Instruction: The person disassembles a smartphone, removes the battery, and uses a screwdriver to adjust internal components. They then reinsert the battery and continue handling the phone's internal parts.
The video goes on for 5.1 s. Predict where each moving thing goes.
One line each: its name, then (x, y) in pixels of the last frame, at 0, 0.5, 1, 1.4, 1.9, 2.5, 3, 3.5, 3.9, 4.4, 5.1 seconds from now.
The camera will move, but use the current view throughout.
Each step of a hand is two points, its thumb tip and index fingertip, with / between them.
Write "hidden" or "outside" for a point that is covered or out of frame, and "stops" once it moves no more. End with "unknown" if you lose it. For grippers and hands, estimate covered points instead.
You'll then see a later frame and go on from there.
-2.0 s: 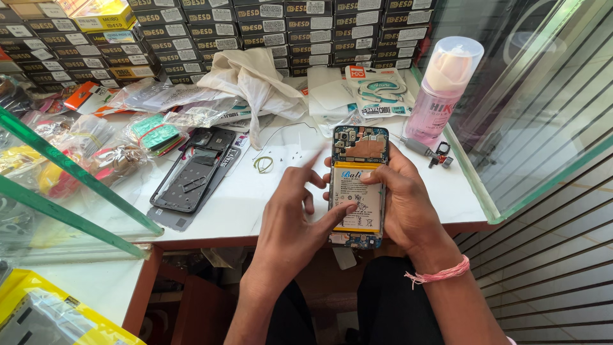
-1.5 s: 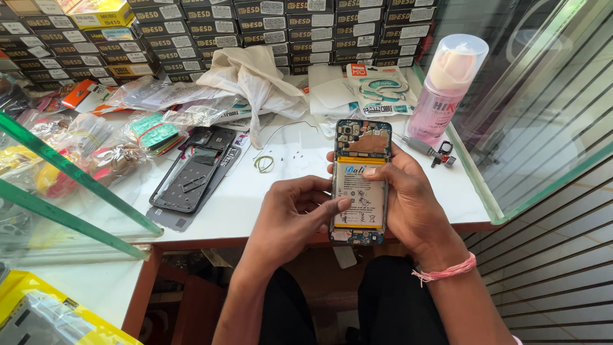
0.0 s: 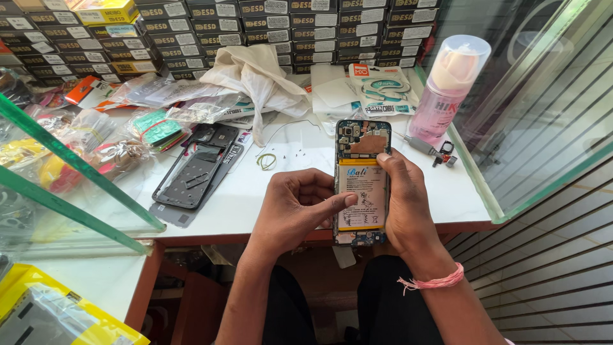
opened smartphone with exposed battery: (362, 183) (361, 183) (360, 184) (359, 185) (360, 185) (359, 184) (332, 178) (328, 185) stops
left hand: (352, 199)/(345, 193) (350, 198)/(344, 192) (350, 200)/(343, 193) (348, 199)/(342, 193) (349, 201)/(342, 193) (346, 202)/(341, 193) (331, 167)/(317, 152) (323, 163)/(324, 139) (321, 164)/(321, 142) stops
right hand: (385, 155)/(365, 157) (391, 154)/(365, 154) (383, 159)/(362, 157) (393, 155)/(365, 155) (383, 160)/(360, 153) (387, 159)/(359, 155) (349, 174)/(336, 170) (340, 186)/(332, 175) (338, 189)/(330, 178) stops

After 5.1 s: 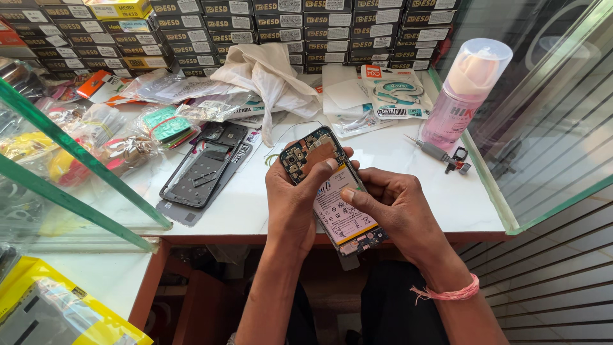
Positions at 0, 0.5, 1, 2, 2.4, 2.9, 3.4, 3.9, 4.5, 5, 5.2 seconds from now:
opened smartphone with exposed battery: (334, 191) (334, 193) (333, 192) (332, 193) (333, 194) (331, 193) (332, 193) (332, 194) (333, 196) (343, 190) (350, 180)
left hand: (333, 164)/(333, 145) (330, 162)/(333, 147) (330, 170)/(332, 147) (331, 161)/(333, 149) (330, 166)/(333, 146) (330, 167)/(332, 147) (330, 171)/(333, 148) (331, 169)/(334, 148) (332, 164)/(337, 150) (344, 166)/(337, 150) (351, 171)/(349, 159)
right hand: (347, 195)/(339, 180) (344, 196)/(337, 181) (345, 195)/(339, 180) (343, 196)/(339, 181) (345, 195)/(338, 181) (344, 196)/(338, 182) (344, 195)/(339, 181) (344, 197)/(339, 181) (344, 197)/(338, 182) (355, 188)/(346, 180) (367, 176)/(355, 172)

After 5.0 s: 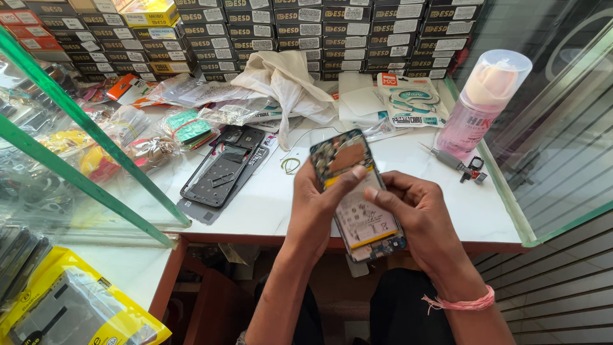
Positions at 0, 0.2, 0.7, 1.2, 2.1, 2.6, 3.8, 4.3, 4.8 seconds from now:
opened smartphone with exposed battery: (358, 195) (366, 185) (371, 192) (372, 193) stops
left hand: (360, 171)/(353, 155) (367, 176)/(365, 164) (376, 182)/(374, 166) (378, 186)/(374, 168) (379, 187)/(374, 168) (380, 189)/(377, 170) (379, 191)/(373, 175) stops
right hand: (371, 193)/(362, 184) (383, 181)/(371, 177) (392, 167)/(381, 158) (394, 170)/(380, 155) (393, 169)/(380, 159) (397, 167)/(384, 161) (396, 172)/(382, 160) (403, 172)/(383, 165) (402, 174)/(386, 167)

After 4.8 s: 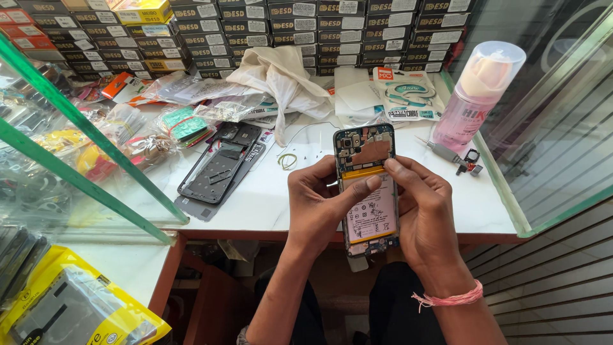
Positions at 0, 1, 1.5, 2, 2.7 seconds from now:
opened smartphone with exposed battery: (368, 191) (374, 188) (370, 184) (369, 189) (366, 170)
left hand: (375, 184)/(370, 167) (368, 175)/(365, 163) (362, 169)/(361, 158) (344, 163)/(360, 166) (352, 160)/(359, 160)
right hand: (398, 166)/(382, 160) (400, 162)/(383, 161) (390, 168)/(375, 166) (388, 172)/(375, 174) (379, 175)/(367, 168)

